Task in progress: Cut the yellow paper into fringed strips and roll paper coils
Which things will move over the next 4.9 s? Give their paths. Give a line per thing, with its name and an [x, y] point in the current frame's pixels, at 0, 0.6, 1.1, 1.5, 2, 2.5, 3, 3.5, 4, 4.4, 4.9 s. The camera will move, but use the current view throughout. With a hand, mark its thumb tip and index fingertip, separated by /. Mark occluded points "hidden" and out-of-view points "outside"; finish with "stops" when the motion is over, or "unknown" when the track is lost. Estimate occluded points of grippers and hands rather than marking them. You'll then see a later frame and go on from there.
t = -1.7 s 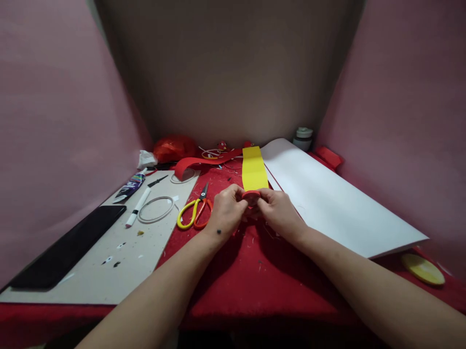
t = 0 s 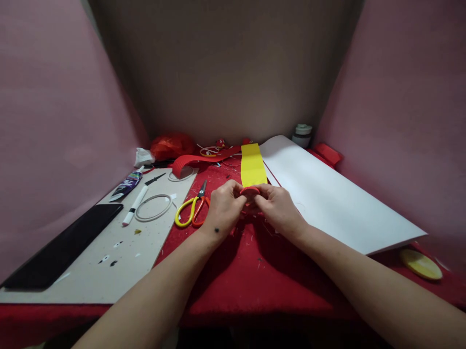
red paper strip coil: [250, 194] [250, 194] [251, 196] [251, 195] [251, 197] [252, 195] [250, 196] [250, 197] [241, 191] [249, 194] [259, 185]
left hand: [246, 197]/[246, 196] [247, 196]/[246, 197] [245, 198]/[247, 197] [247, 199]/[248, 197] [247, 199]/[248, 197] [246, 199]/[247, 197] [244, 199]/[247, 197] [245, 198]/[246, 200] [237, 191]/[238, 193] [243, 191]/[246, 190] [254, 182]/[255, 184]
right hand: [258, 196]/[248, 199] [259, 196]/[250, 200] [259, 197]/[251, 199] [258, 196]/[249, 198] [260, 198]/[250, 198] [259, 198]/[248, 199] [259, 197]/[250, 201] [256, 198]/[243, 199] [249, 191]/[236, 191] [255, 188]/[245, 185] [264, 181]/[253, 182]

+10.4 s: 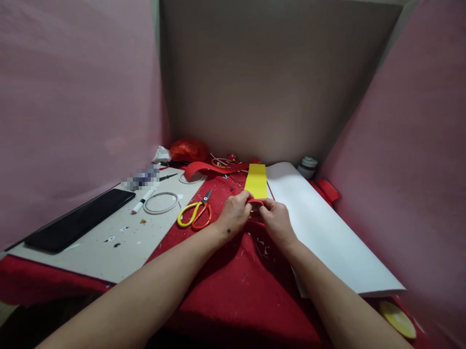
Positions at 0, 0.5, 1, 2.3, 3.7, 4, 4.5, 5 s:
left hand: [248, 204]/[254, 202] [249, 205]/[256, 190] [247, 199]/[256, 185] [255, 197]/[251, 192] [257, 198]/[255, 193] [253, 196]/[256, 199] [250, 195]/[253, 197] [250, 191]/[254, 199]
right hand: [260, 208]/[251, 203] [261, 202]/[260, 191] [260, 200]/[259, 194] [257, 198]/[252, 200] [259, 198]/[256, 191] [263, 198]/[256, 194] [258, 199]/[255, 195] [258, 197]/[256, 196]

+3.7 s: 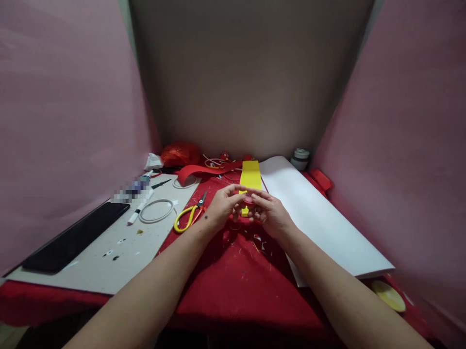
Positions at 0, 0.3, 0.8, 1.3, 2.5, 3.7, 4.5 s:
left hand: [249, 197]/[248, 192] [246, 195]/[249, 198] [242, 194]/[246, 196] [242, 191]/[247, 198] [250, 200]/[248, 199] [251, 202]/[249, 204] [246, 202]/[247, 201]
right hand: [251, 197]/[248, 190] [255, 196]/[249, 193] [249, 198]/[247, 194] [249, 196]/[249, 195] [251, 197]/[250, 197] [254, 196]/[252, 195] [247, 208]/[246, 207]

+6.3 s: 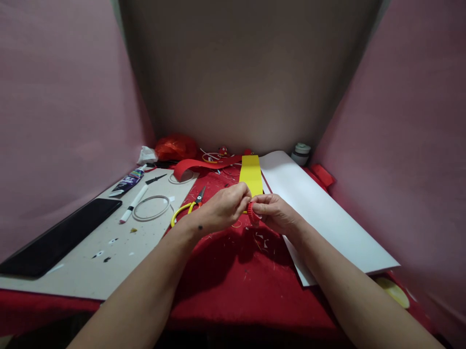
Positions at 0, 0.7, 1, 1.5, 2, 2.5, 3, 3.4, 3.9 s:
red paper strip coil: [254, 211] [255, 219] [252, 218] [252, 211] [256, 217] [254, 209] [257, 207] [264, 203] hidden
left hand: [249, 200]/[247, 204] [248, 196]/[246, 201] [240, 186]/[238, 193] [214, 167]/[215, 173] [158, 156]/[164, 160] [84, 174]/[87, 173] [92, 207]/[95, 203] [64, 259]/[63, 241] unknown
right hand: [251, 207]/[251, 211] [255, 221]/[248, 217] [251, 218]/[246, 209] [252, 208]/[246, 208] [250, 224]/[246, 219] [253, 213]/[243, 210] [256, 208]/[250, 197] [263, 208]/[254, 202] unknown

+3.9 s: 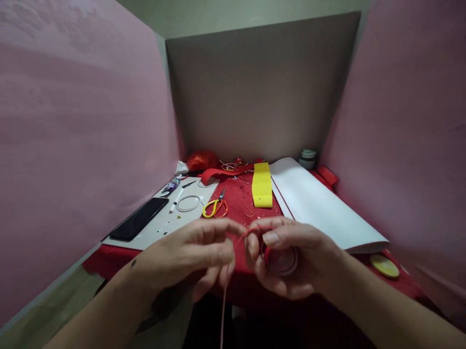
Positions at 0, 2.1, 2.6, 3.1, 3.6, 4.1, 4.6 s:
red paper strip coil: [281, 258] [301, 225] [306, 214] [273, 199] [249, 208] [242, 206] [233, 199]
right hand: [265, 244]/[256, 252] [308, 227]/[304, 223] [311, 215]/[308, 214] [273, 201]/[274, 200] [249, 219]/[248, 218] [240, 214]/[243, 215] [249, 187]/[251, 199]

